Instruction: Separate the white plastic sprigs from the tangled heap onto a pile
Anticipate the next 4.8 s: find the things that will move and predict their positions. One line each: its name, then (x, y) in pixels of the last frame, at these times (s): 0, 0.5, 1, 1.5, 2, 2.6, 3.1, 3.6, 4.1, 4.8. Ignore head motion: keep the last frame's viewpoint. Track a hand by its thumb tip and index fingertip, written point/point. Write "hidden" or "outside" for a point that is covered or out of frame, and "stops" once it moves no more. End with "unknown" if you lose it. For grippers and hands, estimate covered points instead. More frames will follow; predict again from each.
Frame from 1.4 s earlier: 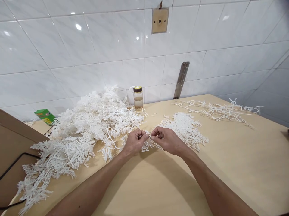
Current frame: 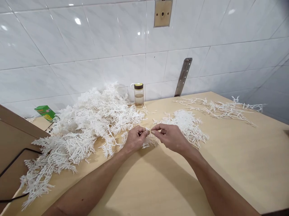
white plastic branch with sprigs: (150, 139) (150, 139) (151, 140) (150, 137) (155, 139) (154, 143) (155, 147) (155, 142) (155, 143) (151, 143)
left hand: (149, 131)/(146, 135) (148, 131)/(146, 135) (149, 132)/(147, 136) (148, 131)/(148, 136) (150, 135)/(150, 138) (151, 137)/(151, 141) stops
right hand: (155, 130)/(154, 131) (154, 134)/(153, 138) (154, 134)/(153, 138) (158, 131)/(157, 133) (174, 118)/(173, 117) (155, 133)/(153, 136) (156, 134)/(154, 136) (161, 124)/(159, 125) (153, 134)/(153, 137) (154, 134)/(153, 136)

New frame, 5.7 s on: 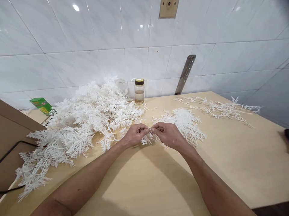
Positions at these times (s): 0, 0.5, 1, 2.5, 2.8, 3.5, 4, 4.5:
left hand: (150, 130)/(149, 135) (149, 132)/(148, 136) (146, 130)/(147, 134) (152, 128)/(148, 131) (153, 130)/(145, 135) (152, 130)/(147, 133) (156, 135)/(153, 133) (154, 132)/(151, 133)

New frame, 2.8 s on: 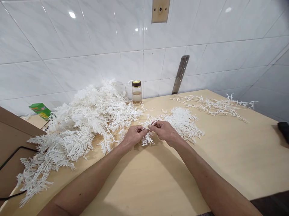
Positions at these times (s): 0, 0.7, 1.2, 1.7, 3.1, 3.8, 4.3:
white plastic branch with sprigs: (148, 131) (147, 130) (148, 132) (148, 132) (149, 138) (149, 134) (150, 136)
left hand: (151, 129)/(144, 135) (151, 130)/(146, 132) (154, 134)/(152, 133) (152, 132)/(150, 132) (155, 135)/(149, 139) (153, 132)/(150, 137) (153, 132)/(149, 137)
right hand: (149, 126)/(151, 130) (152, 126)/(153, 128) (152, 126)/(154, 129) (154, 127)/(156, 131) (158, 127)/(157, 130) (153, 131)/(154, 135) (154, 134)/(155, 138)

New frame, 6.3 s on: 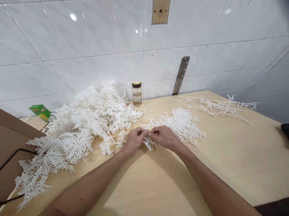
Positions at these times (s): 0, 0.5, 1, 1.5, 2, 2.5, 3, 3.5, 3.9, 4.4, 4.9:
white plastic branch with sprigs: (148, 135) (148, 135) (148, 135) (148, 137) (147, 137) (146, 136) (144, 137) (141, 134) stops
left hand: (149, 130)/(147, 136) (148, 130)/(146, 135) (150, 131)/(146, 135) (150, 133)/(145, 138) (150, 129)/(144, 135) (151, 131)/(146, 137) (148, 130)/(145, 135) (146, 127)/(144, 132) (146, 126)/(143, 132) stops
right hand: (149, 134)/(151, 139) (149, 133)/(151, 139) (151, 133)/(151, 137) (155, 132)/(155, 136) (149, 132)/(151, 138) (151, 131)/(151, 134) (149, 135)/(149, 139) (150, 129)/(149, 131) (146, 133)/(147, 134) (147, 133)/(150, 139) (165, 121)/(165, 124)

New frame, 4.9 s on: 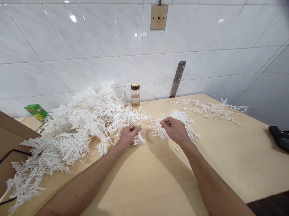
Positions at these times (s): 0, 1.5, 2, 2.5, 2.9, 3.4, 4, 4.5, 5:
left hand: (142, 126)/(140, 132) (142, 129)/(140, 135) (140, 128)/(138, 135) (145, 131)/(142, 137) stops
right hand: (162, 123)/(162, 125) (142, 138)/(145, 141) (146, 133)/(148, 135) (147, 132)/(148, 136) stops

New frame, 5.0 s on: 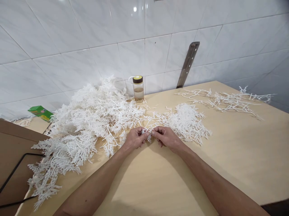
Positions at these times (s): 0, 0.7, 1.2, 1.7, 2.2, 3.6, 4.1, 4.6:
right hand: (152, 132)/(153, 136) (152, 132)/(155, 135) (161, 125)/(162, 127) (153, 131)/(152, 135) (151, 131)/(153, 136) (152, 130)/(154, 134) (154, 132)/(151, 133) (152, 131)/(153, 135)

